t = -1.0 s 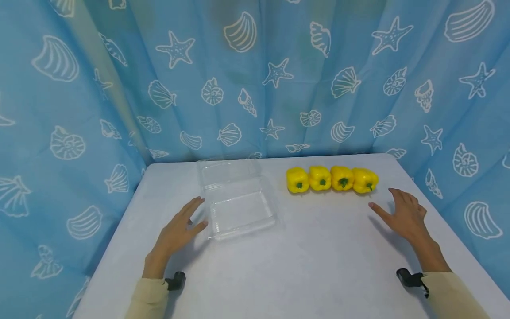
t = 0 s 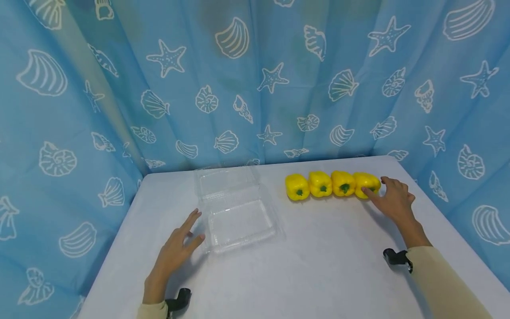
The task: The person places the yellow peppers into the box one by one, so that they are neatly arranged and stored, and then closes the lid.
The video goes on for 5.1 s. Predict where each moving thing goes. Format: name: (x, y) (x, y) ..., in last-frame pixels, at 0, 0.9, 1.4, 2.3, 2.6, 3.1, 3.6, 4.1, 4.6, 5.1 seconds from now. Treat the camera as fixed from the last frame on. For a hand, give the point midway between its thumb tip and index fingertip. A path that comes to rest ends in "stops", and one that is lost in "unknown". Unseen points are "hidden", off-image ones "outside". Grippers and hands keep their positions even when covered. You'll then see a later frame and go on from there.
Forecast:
yellow bell pepper: (367, 185) (375, 181) (373, 177) (344, 176) (332, 178) (314, 182) (299, 185) (286, 188) (274, 190) (267, 193)
right hand: (372, 183) (378, 177) (377, 175) (349, 175) (338, 178) (322, 181) (307, 183) (294, 184) (283, 186) (276, 190)

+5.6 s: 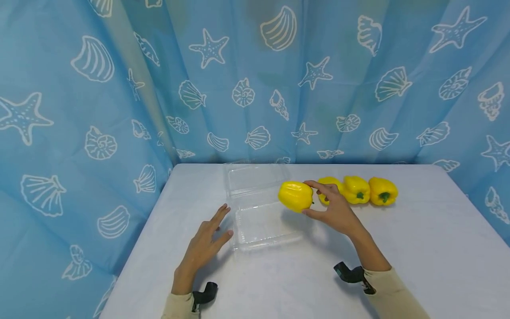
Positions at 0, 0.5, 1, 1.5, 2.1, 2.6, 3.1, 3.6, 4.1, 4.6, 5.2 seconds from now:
yellow bell pepper: (296, 197) (290, 196) (280, 197) (272, 197) (263, 200) (258, 201) (256, 203) (252, 204) (250, 208) (249, 211) (250, 213)
right hand: (304, 195) (299, 195) (290, 196) (281, 196) (273, 198) (268, 199) (266, 200) (262, 201) (260, 204) (259, 205) (275, 194)

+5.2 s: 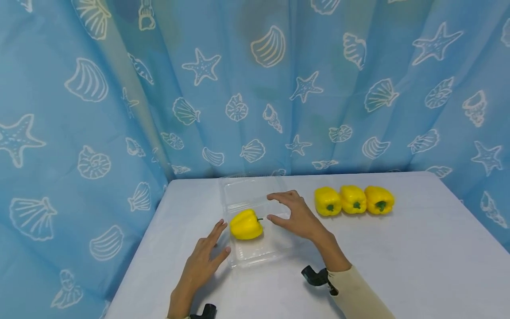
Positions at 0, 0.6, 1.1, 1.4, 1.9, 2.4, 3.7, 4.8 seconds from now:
yellow bell pepper: (379, 200) (379, 200) (379, 200) (379, 200) (379, 200) (379, 200) (381, 199) (381, 188)
right hand: (271, 206) (304, 197) (329, 193) (342, 189) (364, 185) (379, 188) (384, 195) (386, 185)

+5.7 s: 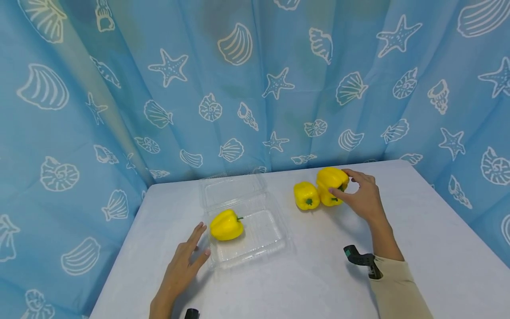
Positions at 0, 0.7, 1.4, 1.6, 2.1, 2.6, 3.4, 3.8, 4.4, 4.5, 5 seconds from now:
yellow bell pepper: (332, 181) (316, 185) (304, 186) (300, 188) (290, 194) (281, 197) (270, 201) (264, 205) (258, 211) stops
right hand: (337, 178) (321, 182) (309, 183) (305, 185) (297, 190) (287, 193) (276, 198) (271, 201) (266, 208) stops

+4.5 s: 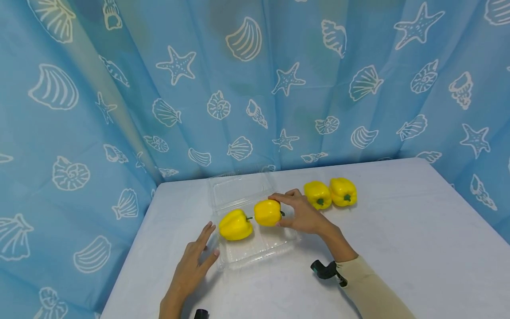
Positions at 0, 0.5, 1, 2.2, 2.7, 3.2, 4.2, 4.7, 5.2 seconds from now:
right hand: (276, 208) (274, 210) (275, 209) (297, 191) (319, 183) (332, 180) (345, 183) (345, 186) (350, 184)

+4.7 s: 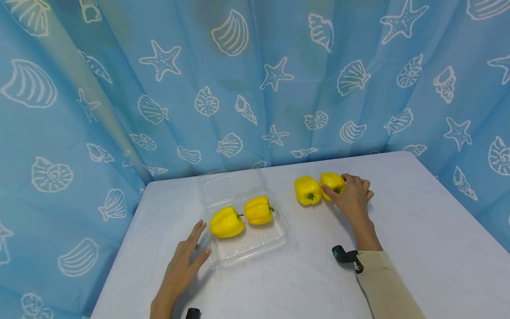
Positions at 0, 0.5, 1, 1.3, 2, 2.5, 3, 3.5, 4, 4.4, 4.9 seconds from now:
yellow bell pepper: (332, 185) (336, 184) (339, 181) (334, 179) (328, 176) (325, 174) (313, 178) (299, 183) (282, 190) (272, 197) (259, 207)
right hand: (334, 181) (339, 179) (341, 176) (337, 174) (332, 172) (327, 171) (317, 174) (304, 180) (289, 187) (279, 193) (267, 204)

